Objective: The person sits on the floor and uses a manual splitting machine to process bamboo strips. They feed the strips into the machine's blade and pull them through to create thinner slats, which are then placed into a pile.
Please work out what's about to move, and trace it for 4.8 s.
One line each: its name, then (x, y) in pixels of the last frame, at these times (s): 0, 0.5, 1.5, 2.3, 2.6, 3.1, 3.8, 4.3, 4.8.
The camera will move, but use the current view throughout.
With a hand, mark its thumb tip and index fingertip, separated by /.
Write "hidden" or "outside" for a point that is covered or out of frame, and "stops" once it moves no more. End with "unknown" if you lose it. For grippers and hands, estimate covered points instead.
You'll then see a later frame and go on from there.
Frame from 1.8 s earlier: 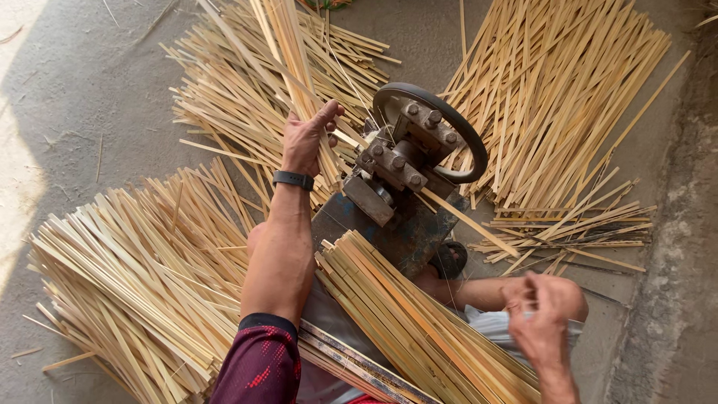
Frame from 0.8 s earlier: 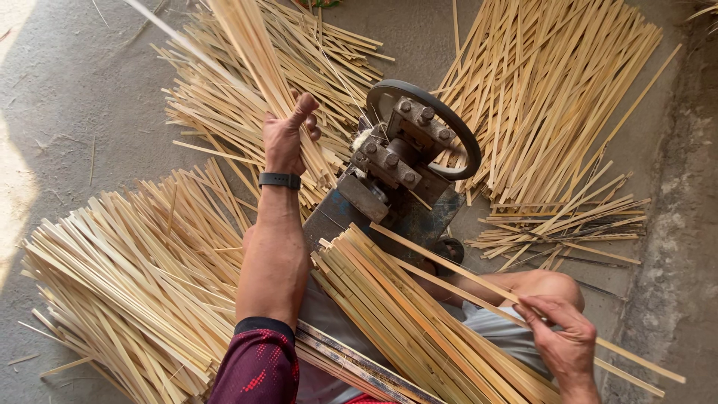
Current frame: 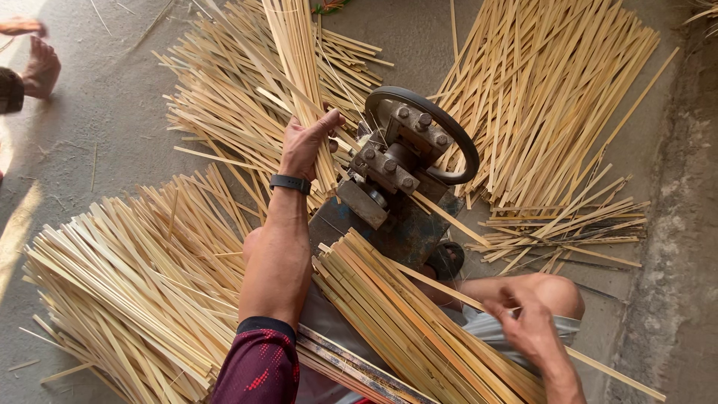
bundle of split bamboo slats: (301, 79) (272, 75) (288, 78) (281, 79) (273, 79) (267, 79) (287, 86) (288, 76) (259, 71)
long bamboo strip: (527, 328) (554, 300) hidden hidden hidden hidden hidden hidden hidden
long bamboo strip: hidden hidden (472, 316) (526, 276) (421, 191) hidden hidden hidden hidden
long bamboo strip: hidden hidden hidden hidden hidden (503, 317) (439, 212) hidden hidden
long bamboo strip: hidden hidden hidden hidden hidden hidden hidden (478, 333) (550, 301)
left hand: (333, 113)/(323, 104) (297, 97)/(303, 100) (317, 103)/(311, 101) (319, 112)/(311, 105) (308, 99)/(306, 97) (293, 95)/(293, 94) (323, 114)/(312, 109) (316, 102)/(314, 100) (297, 105)/(282, 99)
right hand: (489, 304)/(500, 292) (544, 290)/(546, 285) (474, 314)/(472, 307) (500, 263)/(500, 248) (466, 292)/(469, 279) (489, 309)/(486, 309) (502, 267)/(515, 253) (457, 325)/(459, 313) (532, 291)/(531, 284)

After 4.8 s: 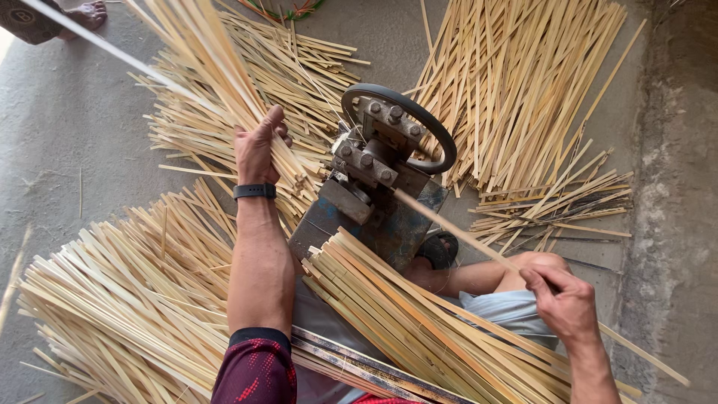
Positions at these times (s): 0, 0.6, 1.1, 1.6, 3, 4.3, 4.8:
bundle of split bamboo slats: (233, 81) (226, 77) (164, 32) outside outside (501, 317) (501, 317)
long bamboo strip: (538, 284) (402, 194) hidden hidden hidden hidden hidden
left hand: (274, 112)/(260, 107) (288, 113)/(286, 107) (230, 77)/(204, 62) (480, 275)/(498, 220) (548, 329)/(529, 296) (463, 316)/(463, 307) outside/(492, 401)
right hand: (520, 275)/(519, 268) (456, 232)/(463, 219) (437, 229)/(448, 198) (525, 217)/(530, 209) (581, 324)/(579, 325) (471, 331)/(471, 319) (491, 338)/(489, 321)

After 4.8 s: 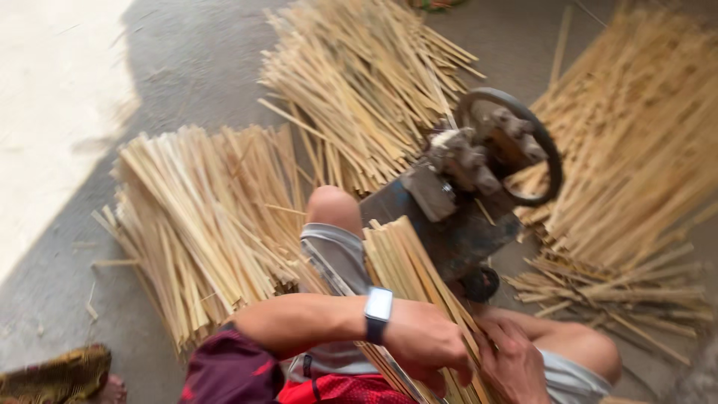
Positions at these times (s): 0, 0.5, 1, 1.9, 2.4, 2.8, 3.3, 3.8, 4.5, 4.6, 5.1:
bundle of split bamboo slats: hidden hidden hidden (293, 106) (285, 73) (307, 78) (305, 78) (279, 77) (300, 81) (302, 78) (290, 88)
long bamboo strip: hidden (508, 277) (481, 224) hidden hidden hidden hidden hidden hidden hidden hidden
long bamboo strip: hidden hidden hidden (472, 303) (522, 260) (443, 200) (296, 114) hidden hidden hidden hidden
long bamboo strip: hidden hidden hidden hidden hidden hidden (465, 305) (502, 284) (431, 189) (360, 132) hidden
left hand: (448, 397)/(473, 391) (352, 149)/(356, 129) (342, 96)/(344, 99) (329, 91)/(340, 87) (298, 82)/(314, 82) (331, 89)/(338, 99) (318, 85)/(335, 94) (287, 85)/(311, 83) (321, 87)/(332, 100) (319, 81)/(330, 96) (290, 80)/(312, 91)
right hand: (479, 336)/(479, 318) (524, 288)/(526, 282) (509, 252)/(513, 248) (477, 307)/(478, 303) (542, 278)/(545, 266) (497, 257)/(515, 235) (473, 312)/(471, 297) (528, 303)/(530, 289) (494, 281)/(502, 265) (472, 308)/(473, 298) (544, 289)/(549, 280)

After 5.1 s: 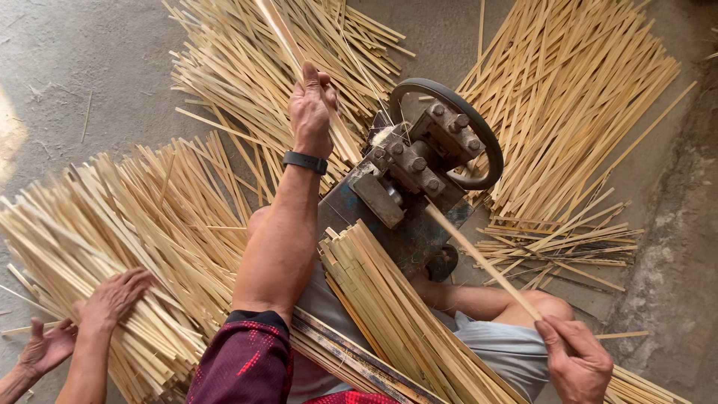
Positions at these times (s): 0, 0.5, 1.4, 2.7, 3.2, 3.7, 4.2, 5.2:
bundle of split bamboo slats: (305, 73) (325, 72) (302, 70) (291, 58) (324, 61) (305, 62) (312, 64) (292, 53)
long bamboo strip: (522, 301) (449, 209) hidden hidden hidden hidden hidden hidden
long bamboo strip: hidden hidden hidden (480, 252) (380, 149) hidden hidden hidden
long bamboo strip: hidden hidden hidden hidden hidden (525, 300) (480, 252) hidden
left hand: (307, 64)/(328, 79) (346, 79)/(349, 85) (314, 65)/(325, 78) (310, 64)/(318, 77) (351, 80)/(350, 85) (316, 66)/(324, 73) (351, 83)/(340, 82) (308, 64)/(320, 74)
right hand: (537, 323)/(544, 314) (479, 309)/(482, 293) (538, 319)/(545, 306) (520, 292)/(519, 284) (456, 339)/(456, 321) (540, 323)/(540, 316) (522, 294)/(524, 286) (505, 279)/(500, 269)

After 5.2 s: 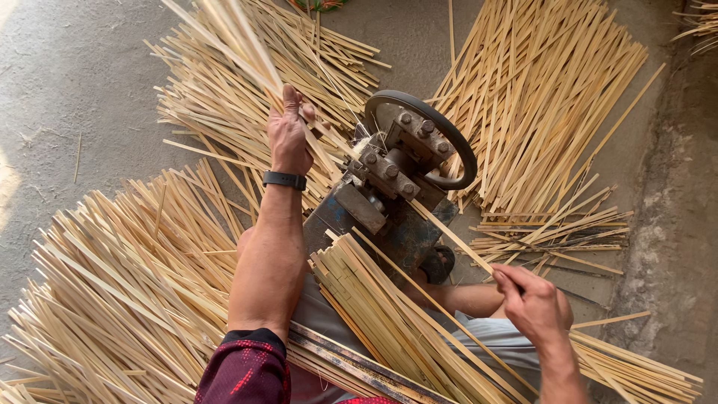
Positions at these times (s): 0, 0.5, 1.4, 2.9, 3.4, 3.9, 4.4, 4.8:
bundle of split bamboo slats: (267, 79) (294, 87) (274, 80) (277, 80) (294, 84) (280, 80) (272, 81) (282, 81)
long bamboo strip: (454, 238) (420, 207) hidden hidden hidden hidden hidden hidden
long bamboo strip: hidden hidden hidden (527, 307) (450, 230) hidden hidden hidden
long bamboo strip: hidden hidden hidden hidden hidden (528, 290) (460, 243) (303, 118)
left hand: (284, 87)/(297, 95) (317, 94)/(318, 104) (304, 95)/(304, 101) (308, 94)/(309, 96) (325, 103)/(319, 104) (298, 88)/(306, 98) (302, 95)/(295, 95) (311, 93)/(307, 93)
right hand: (500, 276)/(494, 266) (489, 287)/(496, 279) (491, 285)/(499, 263) (544, 311)/(542, 307) (499, 291)/(509, 274) (543, 303)/(545, 294) (497, 290)/(509, 275) (496, 324)/(492, 318)

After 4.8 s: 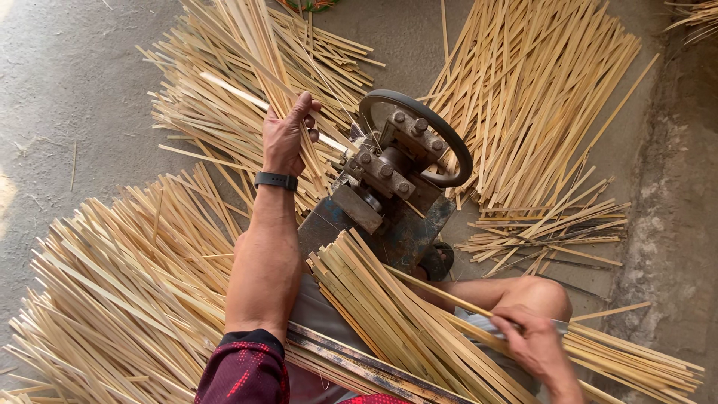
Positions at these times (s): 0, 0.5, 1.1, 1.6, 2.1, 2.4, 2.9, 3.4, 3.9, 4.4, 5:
bundle of split bamboo slats: (275, 84) (246, 82) (284, 89) (250, 84) (277, 87) (283, 89) (262, 87) (264, 87) (274, 88) (246, 86) (278, 91)
long bamboo strip: (510, 325) (504, 276) (307, 125) hidden hidden hidden hidden hidden hidden hidden hidden
long bamboo strip: hidden hidden (490, 341) (533, 296) (472, 251) (413, 202) hidden hidden hidden hidden hidden
long bamboo strip: hidden hidden hidden hidden hidden hidden (528, 299) (467, 246) (313, 133) hidden hidden
long bamboo strip: hidden hidden hidden hidden hidden hidden hidden hidden hidden (507, 311) (461, 238)
left hand: (304, 95)/(300, 96) (274, 88)/(279, 95) (311, 101)/(308, 98) (279, 92)/(282, 95) (313, 103)/(300, 96) (310, 102)/(304, 95) (281, 90)/(284, 94) (300, 99)/(294, 98) (307, 99)/(300, 95) (269, 93)/(272, 90) (311, 107)/(299, 100)
right hand: (496, 321)/(493, 314) (527, 298)/(533, 288) (479, 341)/(478, 334) (549, 307)/(552, 300) (509, 290)/(509, 274) (491, 302)/(495, 291) (545, 316)/(548, 303) (511, 295)/(515, 282) (461, 339)/(457, 331) (516, 317)/(519, 308) (509, 289)/(525, 267)

